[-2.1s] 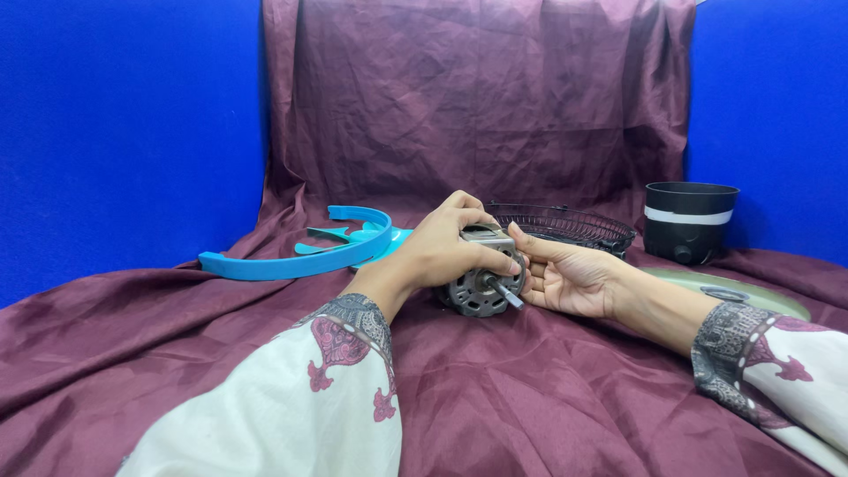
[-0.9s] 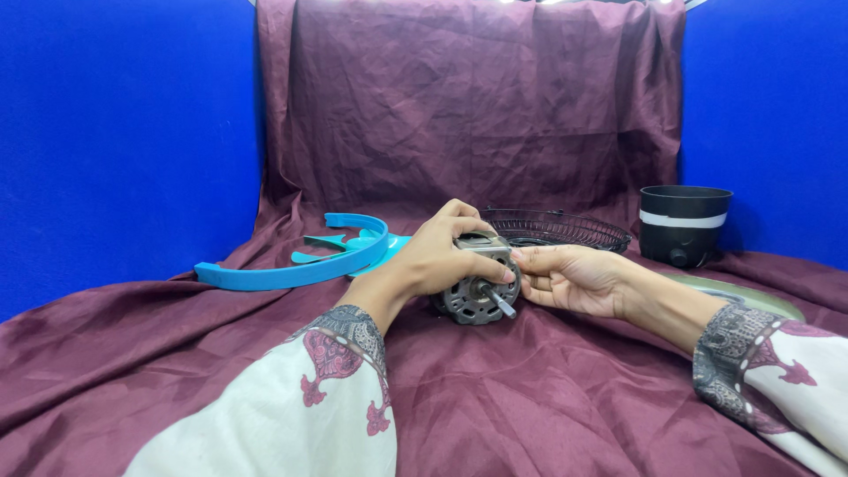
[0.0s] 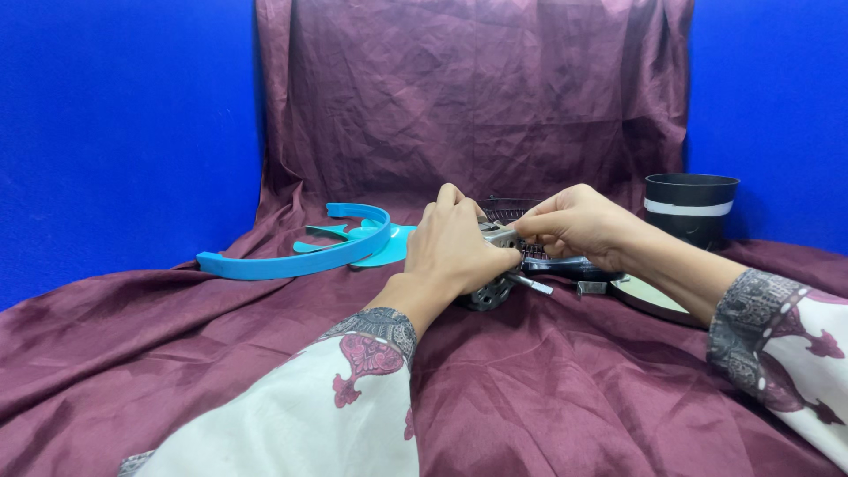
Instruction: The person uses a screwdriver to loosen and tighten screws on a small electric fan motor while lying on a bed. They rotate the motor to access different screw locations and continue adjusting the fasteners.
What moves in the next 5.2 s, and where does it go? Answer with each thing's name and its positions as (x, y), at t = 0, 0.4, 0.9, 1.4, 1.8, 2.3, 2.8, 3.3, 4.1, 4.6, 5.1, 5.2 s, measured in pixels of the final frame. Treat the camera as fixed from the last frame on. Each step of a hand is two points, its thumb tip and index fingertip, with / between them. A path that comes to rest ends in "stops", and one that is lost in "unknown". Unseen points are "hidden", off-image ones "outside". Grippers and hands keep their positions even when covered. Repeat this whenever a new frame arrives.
metal fan motor: (489, 265) (494, 247) (500, 247) (502, 248) (501, 248) (503, 247) (504, 247) (502, 247) (503, 250) (502, 249) (500, 251) (493, 248)
left hand: (513, 256)/(477, 220) (508, 255)/(486, 212) (509, 263)/(492, 214) (510, 262)/(493, 213) (510, 265)/(494, 214) (511, 264)/(494, 216) (512, 265)/(495, 215) (510, 264)/(491, 215) (513, 267)/(495, 215) (515, 265)/(496, 215) (514, 267)/(499, 218) (510, 273)/(497, 221)
right hand: (518, 226)/(517, 235) (526, 214)/(519, 232) (522, 232)/(518, 243) (535, 241)/(521, 237) (537, 229)/(538, 212) (532, 236)/(530, 216) (530, 233)/(526, 202) (530, 230)/(532, 215) (530, 227)/(524, 229) (533, 217)/(525, 232) (541, 223)/(527, 230) (563, 207)/(552, 214)

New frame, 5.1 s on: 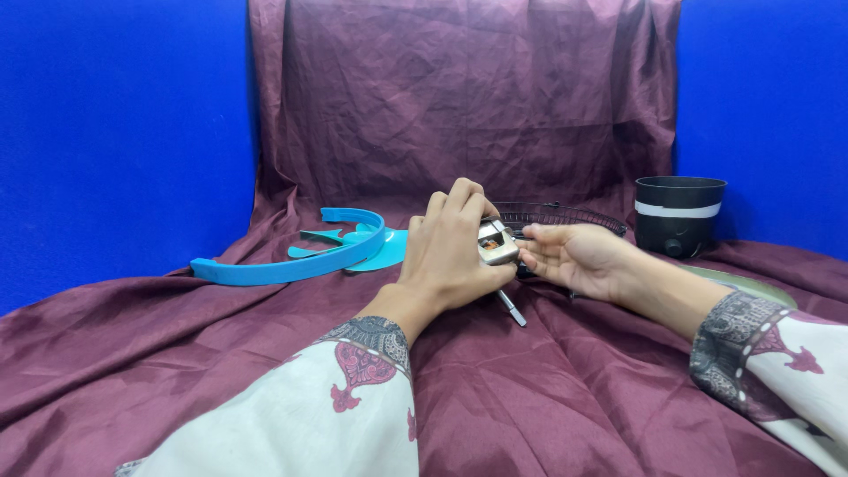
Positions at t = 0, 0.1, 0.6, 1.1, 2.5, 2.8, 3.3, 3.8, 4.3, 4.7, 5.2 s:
metal fan motor: (493, 252) (486, 250) (471, 258) stops
black-handled screwdriver: (529, 266) (529, 266) (528, 268) (603, 202) (582, 222) (581, 221) (581, 220) (577, 216) stops
left hand: (507, 268)/(491, 220) (503, 274)/(489, 222) (422, 257)/(492, 225) (449, 234)/(443, 222) (451, 235)/(449, 232) (450, 235)/(448, 232) (450, 235)/(448, 233) (450, 237)/(448, 234) (452, 239)/(452, 230) (450, 239)/(447, 230) (449, 240)/(449, 221)
right hand: (534, 224)/(520, 232) (554, 208)/(544, 215) (558, 281)/(556, 258) (653, 183)/(646, 201) (635, 201)/(619, 218) (636, 200)/(618, 219) (636, 200)/(618, 216) (651, 193)/(644, 200) (652, 196)/(621, 196) (646, 197)/(621, 215) (633, 179)/(604, 189)

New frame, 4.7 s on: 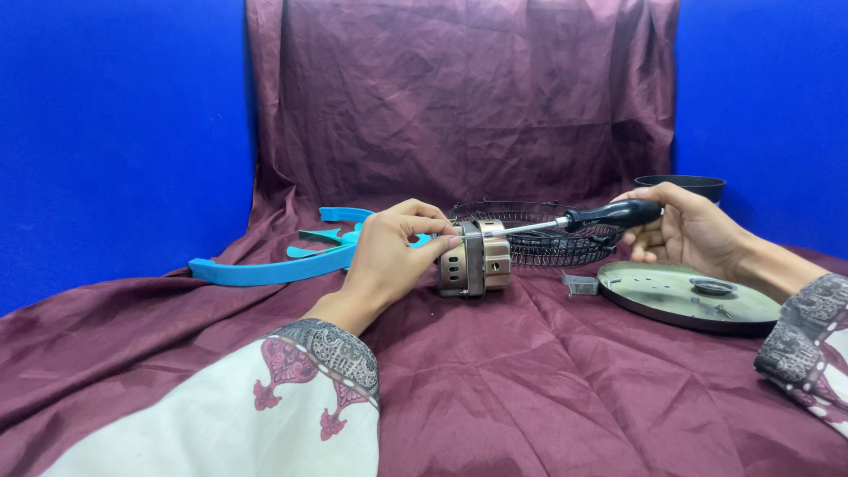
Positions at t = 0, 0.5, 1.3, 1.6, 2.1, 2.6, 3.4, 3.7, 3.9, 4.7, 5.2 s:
right hand: (650, 198)/(625, 216) (638, 181)/(608, 191) (654, 180)/(621, 180) (642, 174)/(612, 208) (647, 188)/(625, 211) (639, 193)/(626, 194) (649, 196)/(645, 163) (638, 181)/(624, 184) (652, 199)/(621, 192) (651, 174)/(631, 169) (646, 185)/(617, 204)

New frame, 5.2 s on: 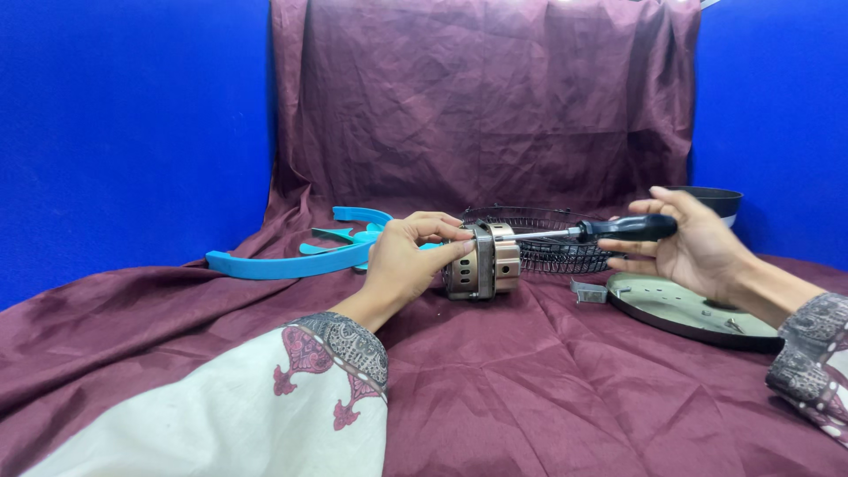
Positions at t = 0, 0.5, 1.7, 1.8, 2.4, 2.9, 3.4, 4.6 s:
black-handled screwdriver: (588, 232) (594, 211) (589, 203) (589, 204) (584, 209) (585, 209) (582, 210) (578, 205)
right hand: (659, 194)/(630, 213) (665, 168)/(646, 177) (662, 166)/(672, 141) (660, 168)/(677, 149) (667, 165)/(669, 170) (679, 165)/(653, 166) (658, 160)/(650, 162) (660, 178)/(651, 149)

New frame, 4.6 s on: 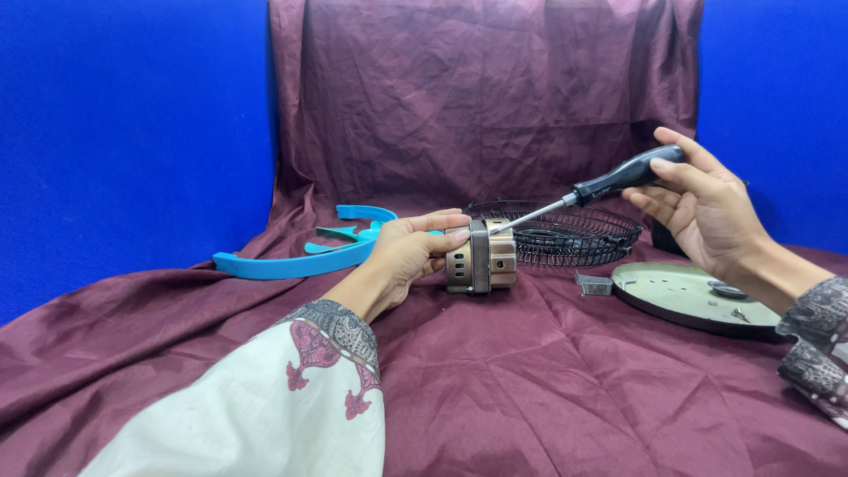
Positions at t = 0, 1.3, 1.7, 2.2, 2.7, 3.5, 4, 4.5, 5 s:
right hand: (668, 164)/(658, 135) (670, 159)/(653, 155) (676, 168)/(664, 141) (693, 164)/(650, 175) (667, 159)/(641, 167) (669, 153)/(651, 187) (679, 156)/(665, 161) (684, 148)/(668, 122) (678, 160)/(666, 148)

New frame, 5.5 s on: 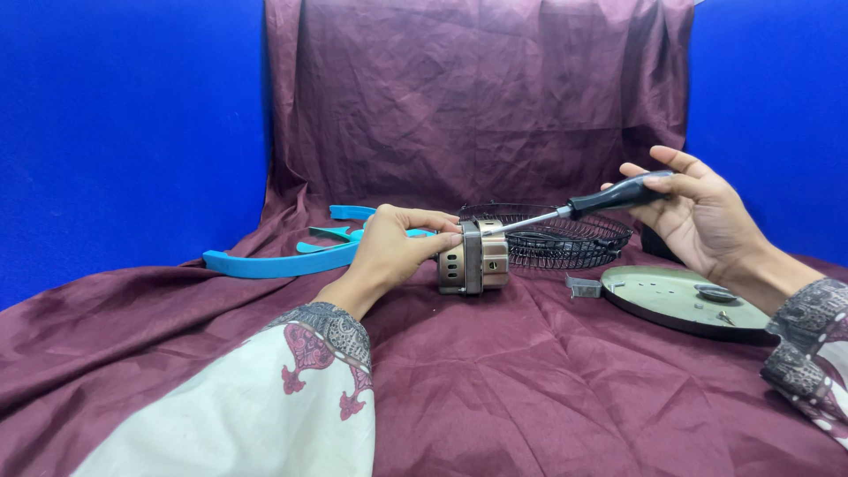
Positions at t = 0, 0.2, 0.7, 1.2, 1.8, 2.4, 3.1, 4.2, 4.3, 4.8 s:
right hand: (657, 174)/(654, 149) (658, 164)/(647, 153) (649, 167)/(668, 141) (662, 156)/(669, 155) (653, 159)/(649, 163) (672, 162)/(659, 144) (662, 161)/(653, 146) (665, 157)/(645, 156) (663, 150)/(657, 163) (664, 146)/(654, 163)

